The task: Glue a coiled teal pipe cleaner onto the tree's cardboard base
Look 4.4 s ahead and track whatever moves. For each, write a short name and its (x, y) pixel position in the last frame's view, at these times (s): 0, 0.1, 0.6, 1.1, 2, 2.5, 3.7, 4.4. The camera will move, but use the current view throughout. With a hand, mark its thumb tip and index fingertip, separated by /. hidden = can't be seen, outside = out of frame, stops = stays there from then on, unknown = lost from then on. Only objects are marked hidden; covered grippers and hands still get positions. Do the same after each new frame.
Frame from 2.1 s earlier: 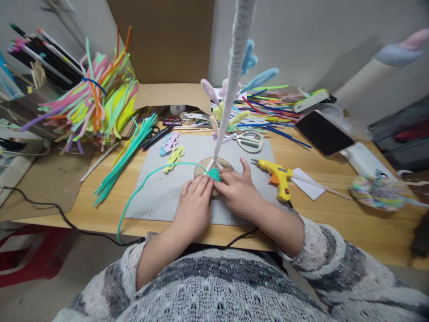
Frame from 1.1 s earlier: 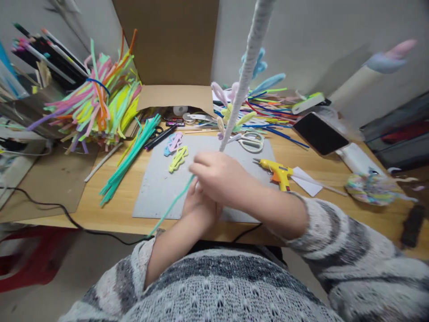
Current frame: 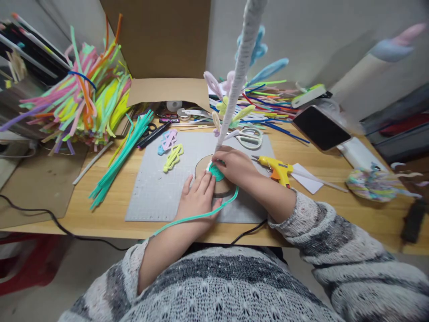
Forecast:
coiled teal pipe cleaner: (221, 207) (221, 206) (219, 201) (220, 207) (219, 209) (220, 200) (221, 184) (216, 178)
left hand: (219, 197)/(215, 177) (221, 200)/(215, 177) (223, 200)/(218, 180) (215, 179)/(216, 181) (215, 176)/(217, 170) (216, 176)/(217, 168) (215, 177)/(220, 168) (217, 172)/(220, 173)
right hand: (216, 161)/(211, 163) (216, 162)/(212, 165) (221, 165)/(213, 166) (221, 170)/(216, 174) (233, 180)/(222, 177) (234, 179)/(220, 172) (242, 178)/(230, 163) (220, 202)/(210, 183)

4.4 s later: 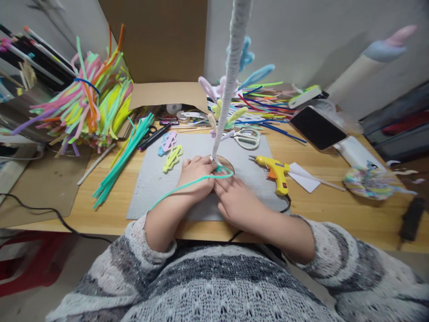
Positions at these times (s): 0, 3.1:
coiled teal pipe cleaner: (214, 177) (224, 197)
right hand: (218, 201)/(208, 182) (207, 193)/(206, 171)

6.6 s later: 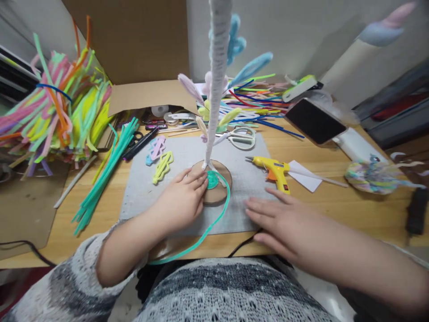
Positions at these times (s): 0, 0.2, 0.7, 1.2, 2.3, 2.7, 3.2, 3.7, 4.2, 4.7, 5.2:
coiled teal pipe cleaner: (225, 208) (225, 208) (225, 207) (225, 207) (197, 186) (193, 175) (194, 177) (193, 179) (193, 180) (217, 202) (215, 200)
yellow hot glue gun: (276, 170) (276, 170) (275, 170) (288, 156) (259, 179) (242, 173) (237, 168) (240, 170) (242, 179) stops
left hand: (204, 197)/(210, 183) (204, 199)/(210, 183) (212, 205)/(220, 187) (210, 197)/(216, 184) (215, 174)/(220, 169) (209, 165)/(215, 168) (210, 167)/(218, 168) (210, 167)/(217, 169) (210, 168)/(216, 169) (212, 178)/(218, 168) (215, 188)/(220, 186)
right hand: (254, 233)/(243, 217) (287, 188)/(283, 193) (268, 177)/(281, 184) (282, 173)/(284, 170) (250, 191)/(245, 184) (237, 181)/(233, 180) (231, 176)/(232, 179) (233, 178)/(236, 184) (235, 187)/(241, 191) (236, 188)/(240, 191) (236, 190)/(238, 192)

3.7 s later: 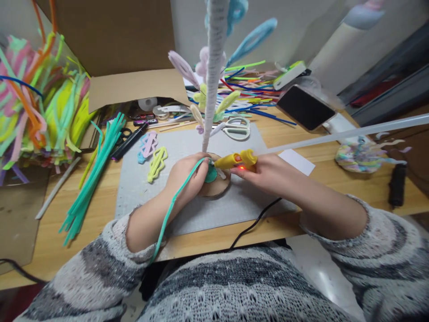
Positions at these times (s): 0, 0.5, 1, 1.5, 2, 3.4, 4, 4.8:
coiled teal pipe cleaner: (191, 174) (191, 175) (217, 196) stops
yellow hot glue gun: (238, 160) (241, 169) (243, 170) (243, 172) (243, 172) (238, 188) (250, 183) (270, 165)
left hand: (208, 160)/(214, 162) (208, 161)/(213, 162) (210, 171)/(216, 160) (214, 181)/(218, 179) (211, 181)/(213, 184) (197, 175)/(210, 181) (194, 174)/(210, 180) (200, 175)/(209, 178)
right hand: (232, 169)/(235, 175) (234, 178)/(241, 182) (236, 179)/(239, 182) (237, 181)/(238, 183) (237, 181)/(239, 184) (235, 197)/(242, 201) (246, 189)/(249, 199) (272, 168)/(266, 172)

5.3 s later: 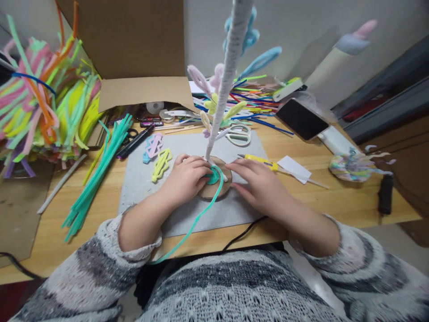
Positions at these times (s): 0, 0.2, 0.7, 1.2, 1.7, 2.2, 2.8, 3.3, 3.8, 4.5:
coiled teal pipe cleaner: (217, 192) (218, 196) (219, 201) (221, 202) (220, 201) (217, 199) (214, 191) (220, 193) (215, 189) (211, 184)
left hand: (209, 178)/(213, 176) (208, 178)/(213, 176) (209, 178)/(214, 178) (211, 179)/(217, 173) (213, 180)/(217, 176) (213, 181)/(219, 177) (219, 198)/(221, 176) (226, 203)/(220, 176) (211, 197)/(220, 176) (202, 190)/(219, 174)
right hand: (233, 183)/(225, 168) (222, 179)/(214, 176) (224, 184)/(217, 184) (225, 183)/(219, 183) (222, 185)/(221, 185) (221, 186)/(222, 186) (219, 189)/(219, 188) (223, 185)/(223, 187) (230, 183)/(220, 179) (229, 188)/(214, 186)

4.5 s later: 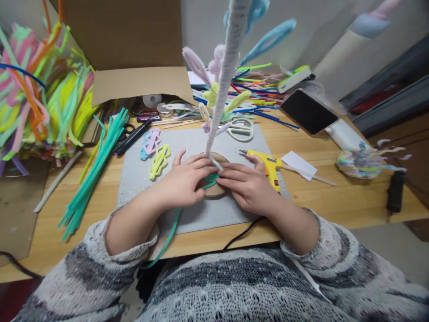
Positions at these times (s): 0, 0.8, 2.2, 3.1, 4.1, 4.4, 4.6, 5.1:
left hand: (202, 188)/(219, 172) (200, 183)/(217, 175) (199, 181)/(206, 184) (198, 181)/(194, 181) stops
right hand: (229, 186)/(214, 184) (230, 188)/(213, 186) (209, 202)/(204, 171) (208, 198)/(202, 175) (211, 194)/(203, 170) (224, 183)/(214, 183) (221, 189)/(211, 188) (220, 187)/(212, 188)

